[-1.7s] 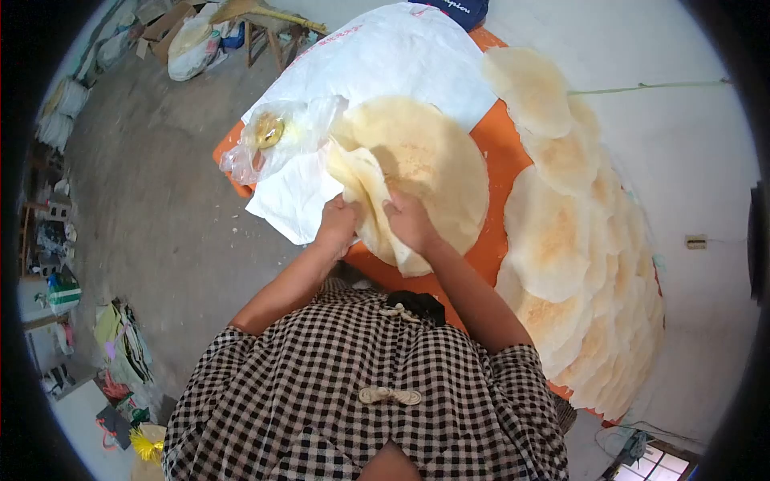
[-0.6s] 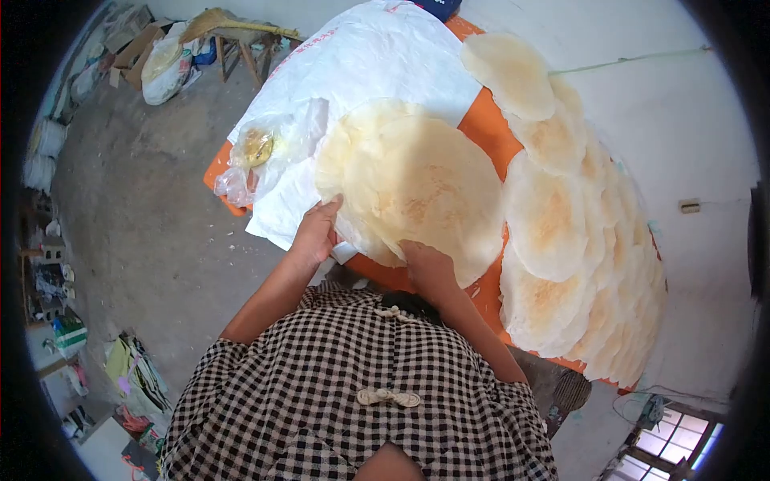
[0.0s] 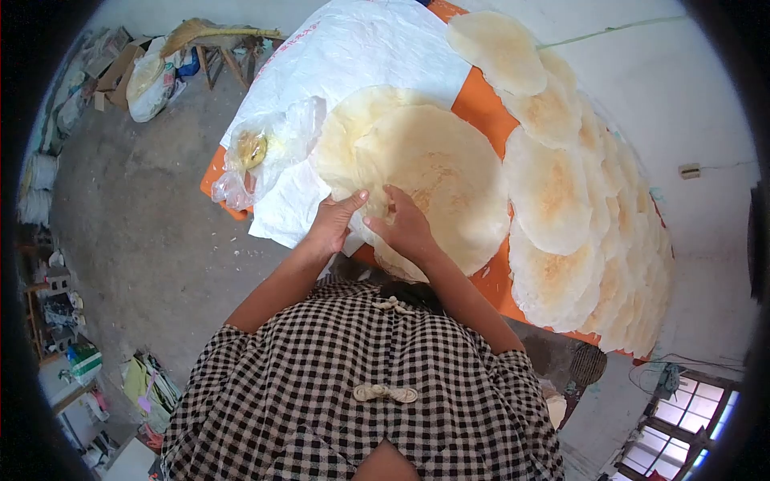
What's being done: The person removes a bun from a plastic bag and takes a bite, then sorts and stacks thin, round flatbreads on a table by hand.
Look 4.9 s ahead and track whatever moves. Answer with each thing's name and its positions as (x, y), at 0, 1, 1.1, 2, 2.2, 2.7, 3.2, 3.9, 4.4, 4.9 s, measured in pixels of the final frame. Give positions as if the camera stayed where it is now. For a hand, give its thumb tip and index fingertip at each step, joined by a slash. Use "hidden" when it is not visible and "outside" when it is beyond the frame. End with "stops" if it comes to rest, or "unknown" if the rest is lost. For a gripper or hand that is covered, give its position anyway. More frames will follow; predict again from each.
stuffed bun in clear plastic bag: (248, 150) (248, 150) (248, 150) (257, 147) (262, 149) (281, 150) (310, 165) (343, 165) (320, 145) (354, 158)
thin round flatbread: (436, 190) (477, 76) (467, 70) (453, 82) stops
thin round flatbread: (355, 144) (381, 156) (379, 156) (401, 158) stops
left hand: (364, 193)/(360, 189) (351, 197)/(354, 191) (352, 201)/(353, 195) (251, 153)/(234, 149) (261, 154)/(240, 151) (278, 157)/(261, 150) (286, 156)/(308, 146) (307, 158)/(322, 139) (290, 142)/(299, 124) (303, 150)/(332, 148)
right hand: (375, 217)/(390, 192) (447, 12)/outside (389, 65)/(405, 38) (402, 185)/(401, 176) (422, 192)/(418, 188) (392, 193)/(391, 186) (380, 152)/(409, 92) (360, 180)/(363, 158) (355, 191)/(348, 164) (371, 190)/(372, 152)

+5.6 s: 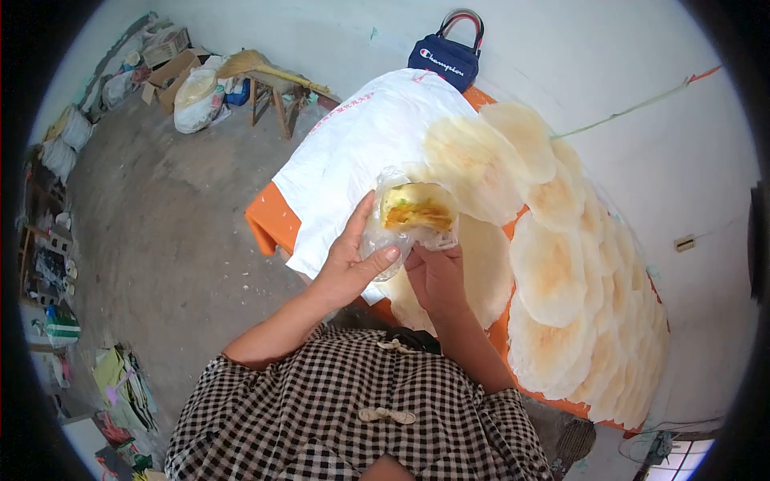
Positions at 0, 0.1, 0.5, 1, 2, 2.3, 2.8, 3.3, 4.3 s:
stuffed bun in clear plastic bag: (416, 209) (411, 212) (382, 209) (383, 231) (494, 396) (529, 458) outside outside (496, 468)
left hand: (397, 248)/(374, 195) (395, 250)/(377, 198) (370, 234)/(373, 203) (362, 251)/(369, 213) (467, 436)/(497, 401) (519, 476)/(513, 470) outside outside outside/(507, 456)
right hand: (417, 241)/(424, 208) (407, 244)/(411, 212) (384, 252)/(388, 218) (393, 276)/(406, 209) (525, 427)/(546, 419) (545, 480)/(564, 472) outside outside (482, 478)/(505, 459)

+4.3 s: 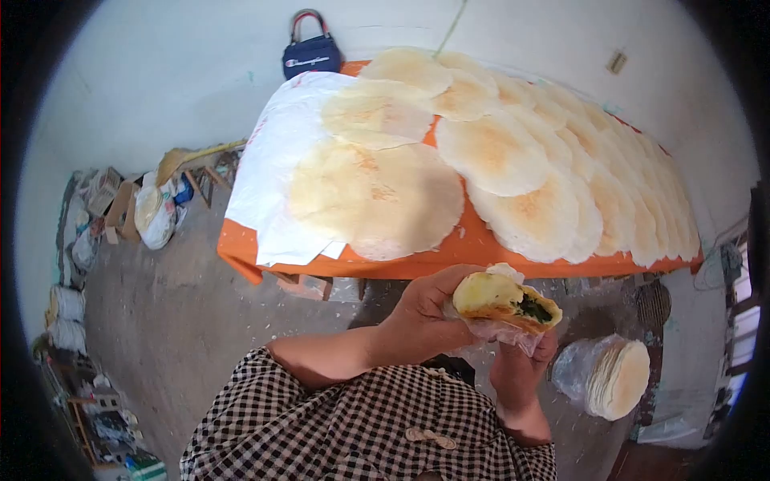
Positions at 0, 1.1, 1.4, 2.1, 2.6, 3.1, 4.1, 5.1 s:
stuffed bun in clear plastic bag: (505, 305) (161, 297) (165, 293) (164, 298) (166, 303) (145, 261) (114, 201) (132, 159)
white woven sack with red print: (277, 156) (277, 154) (284, 151) (293, 138) (307, 159) (246, 183) (198, 137) (199, 149)
left hand: (486, 335)/(499, 278) (163, 303)/(156, 295) (166, 299)/(161, 293) (165, 304)/(160, 295) (168, 311)/(161, 303) (144, 269)/(141, 260) (113, 204)/(112, 201) (131, 160)/(129, 161)
right hand: (503, 330)/(518, 296) (253, 208)/(255, 176) (277, 169)/(280, 160) (282, 163)/(272, 157) (293, 173)/(282, 163) (234, 154)/(223, 151) (178, 84)/(176, 83) (201, 109)/(197, 108)

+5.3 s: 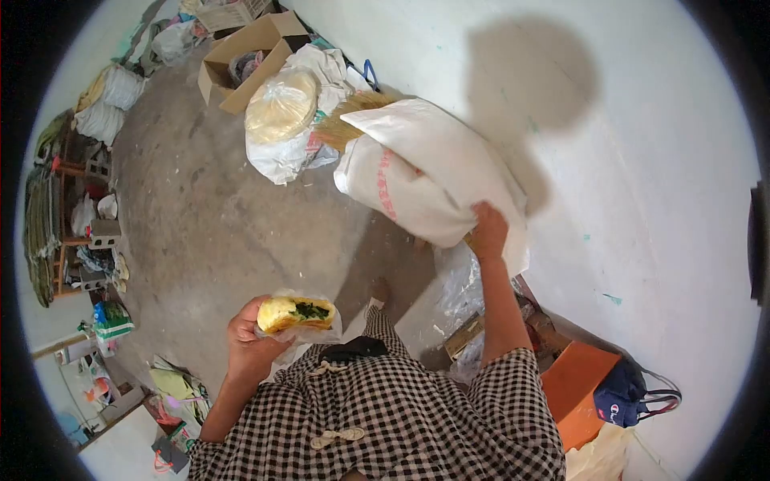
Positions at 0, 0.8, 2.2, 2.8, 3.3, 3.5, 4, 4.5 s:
stuffed bun in clear plastic bag: (296, 315) (326, 338) outside outside outside outside outside outside
white woven sack with red print: (427, 174) (453, 194) stops
left hand: (294, 335)/(283, 302) (307, 351)/(321, 311) outside outside outside outside outside outside
right hand: (480, 223)/(478, 206) (463, 362)/(466, 363) outside outside stops

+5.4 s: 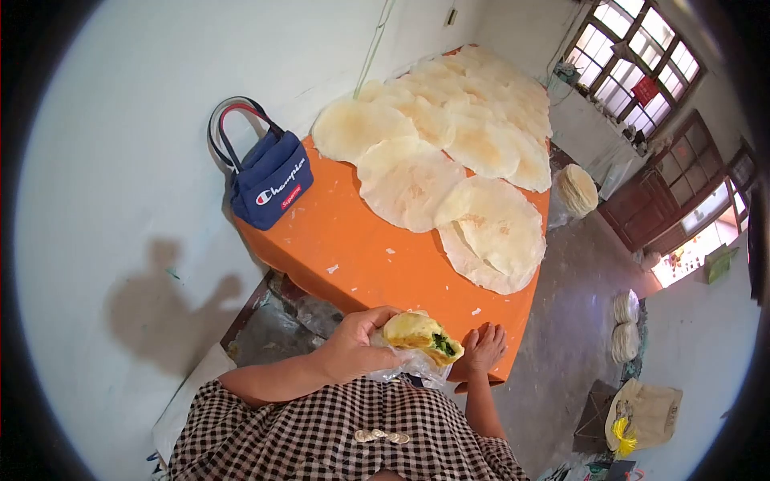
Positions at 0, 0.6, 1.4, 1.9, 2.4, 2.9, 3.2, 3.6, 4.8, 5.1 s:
stuffed bun in clear plastic bag: (421, 338) (408, 337) (418, 334) (428, 338) (394, 246) (393, 274) (397, 272) (392, 266) (379, 273) (376, 286)
left hand: (405, 357)/(415, 326) (392, 356)/(404, 322) (401, 348)/(412, 319) (412, 352)/(426, 322) (384, 270)/(385, 234) (377, 295)/(382, 243) (378, 297)/(385, 247) (378, 292)/(385, 244) (364, 306)/(374, 247) (362, 310)/(368, 251)

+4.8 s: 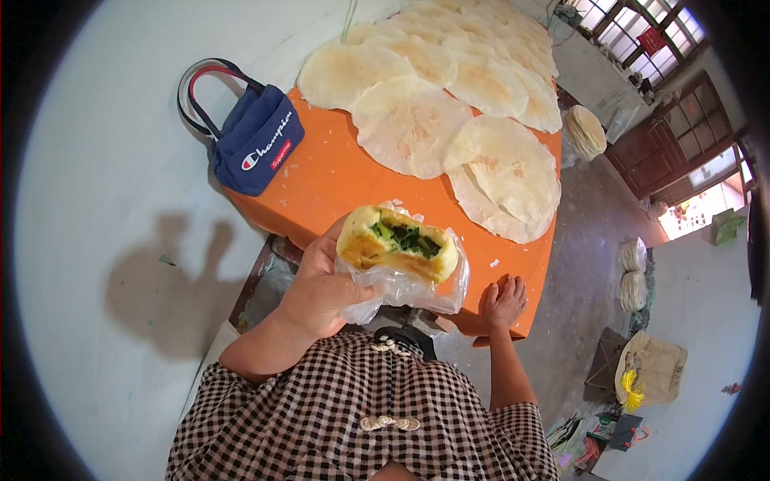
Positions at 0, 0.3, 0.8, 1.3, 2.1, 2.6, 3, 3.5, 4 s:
stuffed bun in clear plastic bag: (397, 245) (395, 264) (394, 247) (386, 308) (429, 381) (469, 441) (458, 426) (453, 428) (397, 368)
left hand: (381, 291)/(386, 211) (380, 297)/(380, 219) (379, 279)/(386, 218) (367, 321)/(381, 251) (402, 463)/(440, 442) (451, 461)/(462, 436) outside/(533, 430) (460, 466)/(474, 431) (388, 363)/(416, 285)
right hand: (496, 287)/(512, 277) (496, 287)/(512, 277) (445, 271)/(444, 261) (408, 314)/(407, 314) (447, 417)/(449, 402) (445, 411)/(439, 386) (438, 387)/(439, 379) (435, 401)/(432, 381) (422, 359)/(416, 343)

